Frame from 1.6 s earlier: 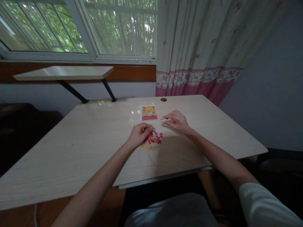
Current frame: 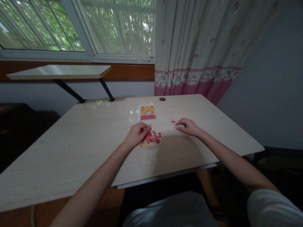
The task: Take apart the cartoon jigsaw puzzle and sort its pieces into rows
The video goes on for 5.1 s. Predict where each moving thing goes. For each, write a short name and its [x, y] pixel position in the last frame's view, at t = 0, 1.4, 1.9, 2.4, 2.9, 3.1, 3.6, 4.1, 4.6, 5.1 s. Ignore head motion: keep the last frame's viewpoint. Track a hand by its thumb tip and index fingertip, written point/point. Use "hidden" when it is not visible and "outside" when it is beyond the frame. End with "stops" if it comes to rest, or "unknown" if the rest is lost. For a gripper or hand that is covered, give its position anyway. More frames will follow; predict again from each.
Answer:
pink puzzle piece: hidden hidden [155, 133] [156, 132] [171, 117] [173, 115] [173, 116] [179, 123] stops
left hand: [149, 128]/[150, 130] [149, 130]/[150, 131] [155, 134]/[154, 136] [153, 133]/[153, 135] [153, 138]/[156, 134] [154, 139]/[155, 135] [154, 138]/[156, 135] [154, 138]/[155, 134] [152, 136]/[154, 135] [152, 128]/[151, 126]
right hand: [177, 127]/[176, 126] [162, 137]/[160, 135] [156, 133]/[156, 132] [156, 134]/[155, 131] [174, 118]/[173, 116] [175, 117]/[175, 114] [176, 118]/[175, 116] [182, 123]/[179, 123] [181, 123]/[179, 122] [161, 129]/[159, 125]

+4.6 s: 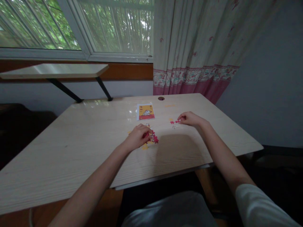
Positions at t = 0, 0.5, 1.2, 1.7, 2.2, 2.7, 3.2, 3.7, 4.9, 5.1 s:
white and yellow puzzle piece: hidden [150, 127] [155, 126] [154, 127] [158, 124] [180, 123] [180, 126] stops
left hand: [151, 136]/[152, 135] [151, 128]/[150, 126] [152, 130]/[151, 127] [151, 129]/[152, 127] [149, 129]/[149, 125] [147, 141]/[148, 137] [145, 140]/[144, 139] [149, 138]/[148, 139] [153, 132]/[152, 133] [154, 130]/[153, 131]
right hand: [180, 122]/[178, 121] [160, 129]/[158, 125] [157, 129]/[157, 125] [156, 129]/[157, 126] [159, 127]/[160, 123] [181, 124]/[180, 122] [182, 128]/[181, 126] [182, 128]/[180, 126] [155, 132]/[155, 128] [159, 128]/[158, 124]

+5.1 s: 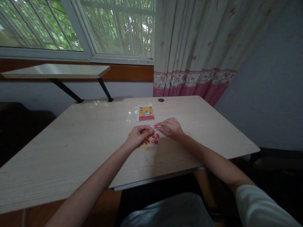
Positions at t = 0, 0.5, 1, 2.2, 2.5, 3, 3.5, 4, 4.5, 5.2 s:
pink and orange puzzle piece: [156, 126] [167, 113] [167, 110] stops
mostly white puzzle piece: hidden hidden hidden hidden [140, 133] [149, 134] [151, 130] [152, 130] [158, 125] [184, 127]
left hand: [154, 131]/[153, 132] [143, 130]/[144, 131] [140, 130]/[141, 131] [139, 136]/[142, 136] [139, 136]/[143, 134] [147, 137]/[151, 134] [149, 134]/[150, 131] [149, 133]/[150, 129] [146, 133]/[148, 131] [138, 130]/[139, 130]
right hand: [158, 129]/[158, 125] [168, 115]/[168, 114] [168, 111]/[168, 110] [162, 124]/[161, 125] [155, 137]/[153, 137] [153, 137]/[152, 133] [155, 132]/[154, 129] [155, 132]/[155, 129] [161, 127]/[161, 124] [186, 130]/[186, 127]

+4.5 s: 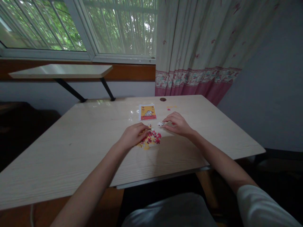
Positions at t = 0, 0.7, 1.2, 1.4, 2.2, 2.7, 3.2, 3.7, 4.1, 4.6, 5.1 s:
mostly white puzzle piece: [160, 124] [186, 127] stops
yellow puzzle piece: hidden hidden hidden hidden hidden [152, 129] [156, 132] [169, 116] [169, 117] [180, 116] [179, 119]
left hand: [148, 132]/[150, 130] [140, 130]/[141, 129] [138, 129]/[139, 129] [136, 129]/[137, 129] [140, 130]/[140, 130] [150, 130]/[148, 130] [156, 133]/[153, 133] [142, 128]/[143, 128] [136, 126]/[136, 127] stops
right hand: [164, 127]/[163, 123] [188, 129]/[188, 127] [188, 129]/[187, 126] [188, 129]/[187, 126] [160, 136]/[158, 136] [159, 133]/[157, 128] [158, 134]/[157, 130] [171, 119]/[171, 116] [171, 121]/[171, 118] [181, 117]/[181, 115] [179, 120]/[179, 119]

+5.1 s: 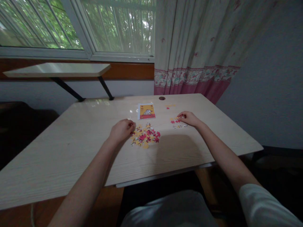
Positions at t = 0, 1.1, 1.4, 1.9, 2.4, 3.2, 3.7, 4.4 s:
yellow puzzle piece with dark spot: hidden hidden [150, 124] [155, 127] [155, 127] [166, 116] [170, 112] [178, 105]
left hand: [134, 126]/[134, 127] [139, 128]/[137, 128] [150, 126]/[147, 125] [156, 131]/[154, 126] [156, 130]/[153, 128] [135, 127]/[137, 126] stops
right hand: [178, 119]/[178, 117] [161, 129]/[159, 129] [156, 132]/[156, 128] [157, 130]/[156, 129] [155, 133]/[154, 127] [167, 121]/[167, 116] [172, 116]/[171, 111] [180, 106]/[179, 104]

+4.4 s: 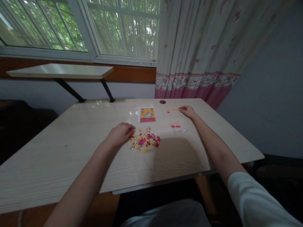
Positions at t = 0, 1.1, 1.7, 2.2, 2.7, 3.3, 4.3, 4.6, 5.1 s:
yellow puzzle piece: hidden hidden hidden hidden [147, 127] [154, 133] [165, 122] [170, 119] [184, 121]
left hand: [134, 131]/[135, 130] [133, 131]/[135, 131] [138, 130]/[141, 128] [139, 131]/[138, 130] [147, 131]/[146, 130] [154, 136]/[148, 133] [129, 137]/[130, 135] [128, 138]/[127, 138] [127, 140]/[126, 138]
right hand: [180, 110]/[180, 109] [178, 114]/[176, 112] [160, 135]/[158, 135] [158, 139]/[156, 139] [158, 135]/[155, 132] [156, 138]/[155, 134] [168, 125]/[168, 121] [173, 122]/[173, 118] [184, 123]/[183, 122]

